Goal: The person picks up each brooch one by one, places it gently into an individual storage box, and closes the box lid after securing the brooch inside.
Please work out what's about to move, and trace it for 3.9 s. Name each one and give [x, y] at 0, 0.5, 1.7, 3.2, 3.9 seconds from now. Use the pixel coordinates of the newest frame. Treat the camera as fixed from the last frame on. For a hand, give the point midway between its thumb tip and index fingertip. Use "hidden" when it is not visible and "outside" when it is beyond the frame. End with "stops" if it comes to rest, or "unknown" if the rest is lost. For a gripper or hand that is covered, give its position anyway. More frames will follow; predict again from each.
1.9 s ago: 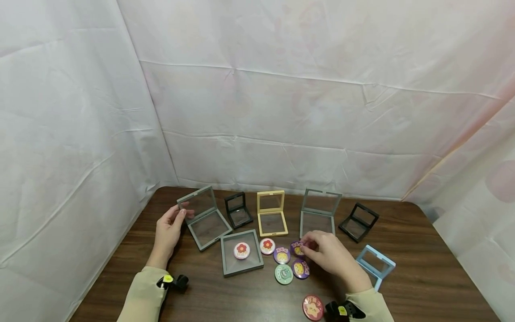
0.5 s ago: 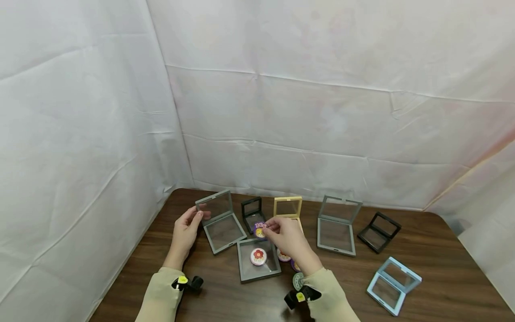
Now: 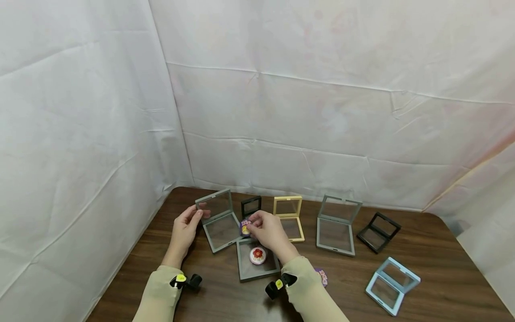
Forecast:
purple round brooch with yellow figure: [246, 227] [238, 227] [230, 227] [225, 230] [225, 230]
right hand: [247, 226] [238, 225] [228, 229] [224, 230] [224, 230]

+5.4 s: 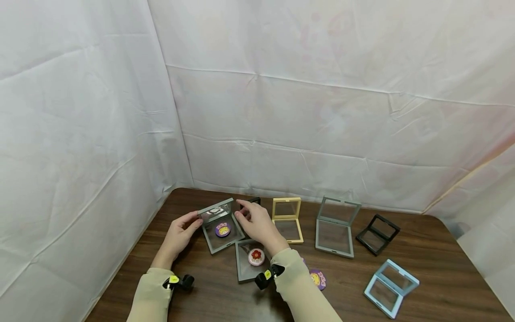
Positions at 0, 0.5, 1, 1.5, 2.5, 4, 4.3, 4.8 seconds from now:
left hand: [200, 219] [206, 224] [208, 225] [206, 222] [212, 229] stops
right hand: [234, 208] [233, 213] [235, 217] [236, 221] [239, 228] stops

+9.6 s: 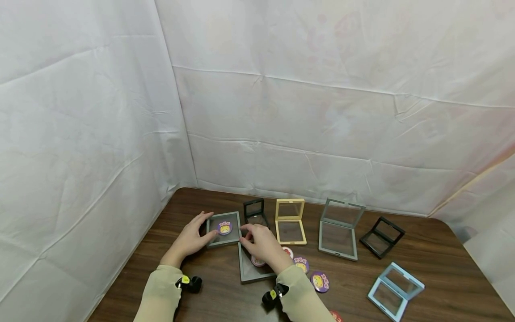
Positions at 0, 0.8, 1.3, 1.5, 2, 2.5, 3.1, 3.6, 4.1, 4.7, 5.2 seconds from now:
right hand: [238, 235] [257, 242] [281, 245] [288, 247] [307, 252] [316, 262] [319, 271] [318, 278] [319, 281] stops

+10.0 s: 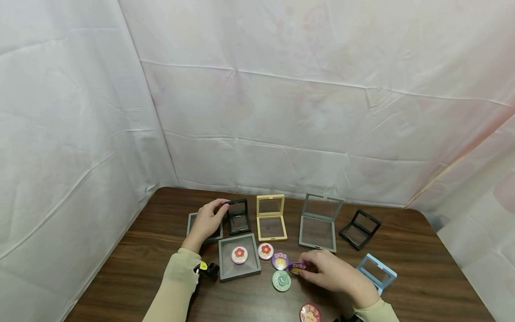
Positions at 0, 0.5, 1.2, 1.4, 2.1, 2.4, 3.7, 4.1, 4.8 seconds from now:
purple round brooch with yellow figure: [298, 268] [297, 265] [280, 242] [275, 234] [264, 224] [261, 220] [245, 222] [242, 222] [241, 223]
right hand: [300, 275] [298, 272] [282, 244] [276, 239] [265, 224] [262, 220] [246, 220] stops

